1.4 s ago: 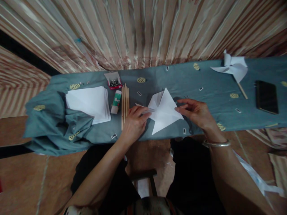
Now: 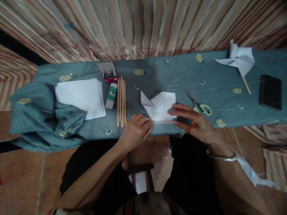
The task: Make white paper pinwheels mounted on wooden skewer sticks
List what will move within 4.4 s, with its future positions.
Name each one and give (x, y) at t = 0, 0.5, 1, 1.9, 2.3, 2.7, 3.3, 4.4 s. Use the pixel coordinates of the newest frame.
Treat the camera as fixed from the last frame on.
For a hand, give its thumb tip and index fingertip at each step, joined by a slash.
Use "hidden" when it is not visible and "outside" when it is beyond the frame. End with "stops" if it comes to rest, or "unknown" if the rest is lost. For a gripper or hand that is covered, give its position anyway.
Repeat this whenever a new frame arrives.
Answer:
left hand: (152, 125)/(153, 124) (152, 126)/(152, 124) (156, 129)/(157, 125) (157, 129)/(159, 126) stops
right hand: (174, 123)/(169, 115) (173, 122)/(167, 114) (168, 116)/(165, 116) (160, 113)/(162, 114) (159, 112)/(161, 113) (159, 112)/(161, 113) (160, 113)/(161, 113) (160, 112)/(158, 112)

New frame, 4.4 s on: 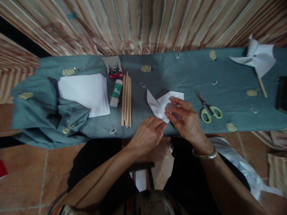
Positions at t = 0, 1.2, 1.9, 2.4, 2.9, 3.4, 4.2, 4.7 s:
white folded paper pinwheel: (164, 106) (164, 106) (169, 109) (166, 110) (165, 111) (168, 111) (167, 108) (166, 106)
left hand: (163, 129)/(165, 128) (162, 128)/(166, 123) (153, 116)/(159, 115) (168, 133)/(167, 126) (165, 131)/(166, 126) (165, 130)/(165, 126) (164, 127)/(164, 127) (165, 127)/(168, 123)
right hand: (167, 112)/(165, 112) (178, 113)/(169, 101) (188, 105)/(187, 98) (186, 117)/(185, 110) (186, 112)/(185, 102) (182, 117)/(182, 110) (177, 117)/(175, 117) (172, 114)/(171, 114)

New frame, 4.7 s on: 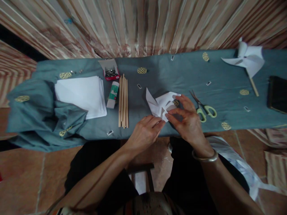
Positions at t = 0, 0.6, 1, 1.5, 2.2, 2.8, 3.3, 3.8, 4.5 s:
left hand: (161, 127)/(164, 123) (160, 126)/(164, 123) (160, 126)/(163, 123) (160, 125)/(164, 123) (160, 125)/(163, 123) (160, 126)/(164, 123) (146, 118)/(150, 115) (143, 117)/(147, 114) (146, 113)/(150, 105)
right hand: (168, 114)/(166, 114) (168, 114)/(166, 114) (168, 115)/(163, 113) (167, 115)/(164, 114) (166, 116)/(157, 108) (166, 119)/(158, 110) stops

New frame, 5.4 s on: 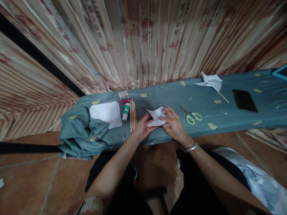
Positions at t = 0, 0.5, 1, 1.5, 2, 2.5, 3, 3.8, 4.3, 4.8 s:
left hand: (148, 114)/(155, 115) (154, 114)/(156, 113) (155, 115)/(157, 114) (154, 117)/(155, 117) (152, 124)/(149, 117) (160, 130)/(163, 123) (161, 130)/(162, 121) (162, 131)/(160, 125) stops
right hand: (163, 122)/(158, 119) (159, 128)/(157, 115) (165, 125)/(157, 115) (166, 125)/(158, 119) (163, 128)/(157, 124) (156, 134)/(155, 122) stops

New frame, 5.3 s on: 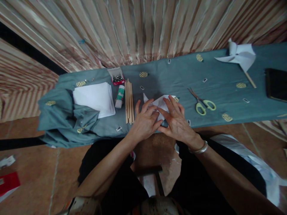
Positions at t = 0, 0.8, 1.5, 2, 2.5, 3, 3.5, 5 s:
white folded paper pinwheel: (160, 106) (160, 106) (161, 107) (158, 109) (160, 109) (162, 108) (160, 106) (165, 98)
left hand: (163, 121)/(161, 116) (163, 122)/(161, 116) (163, 120)/(161, 117) (148, 112)/(146, 102) (157, 108)/(156, 102) (167, 115)/(161, 108) (166, 111)/(159, 107) (167, 102)/(161, 99)
right hand: (155, 126)/(155, 108) (156, 126)/(156, 112) (159, 125)/(157, 112) (163, 120)/(157, 114) (165, 119)/(160, 113) (168, 120)/(161, 111) (163, 122)/(159, 109) (169, 110)/(171, 111)

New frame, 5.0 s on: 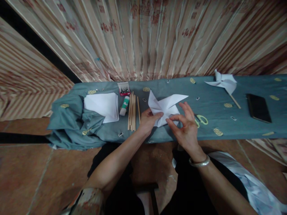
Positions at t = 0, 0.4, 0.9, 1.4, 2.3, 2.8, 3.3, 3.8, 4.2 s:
white folded paper pinwheel: (165, 110) (166, 109) (168, 108) (168, 108) (168, 108) (158, 105) (94, 91) (81, 92) (80, 93)
left hand: (166, 113)/(161, 110) (168, 112)/(163, 110) (171, 112)/(166, 110) (172, 112)/(168, 110) (171, 111)/(166, 109) (158, 108)/(154, 107) (99, 92)/(98, 94) (84, 95)/(86, 95) (83, 96)/(85, 96)
right hand: (167, 120)/(169, 121) (170, 117)/(172, 120) (173, 116)/(175, 120) (174, 116)/(176, 120) (174, 116)/(175, 118) (181, 115)/(180, 114) (139, 102)/(137, 103) (124, 92)/(124, 92) (123, 91)/(123, 92)

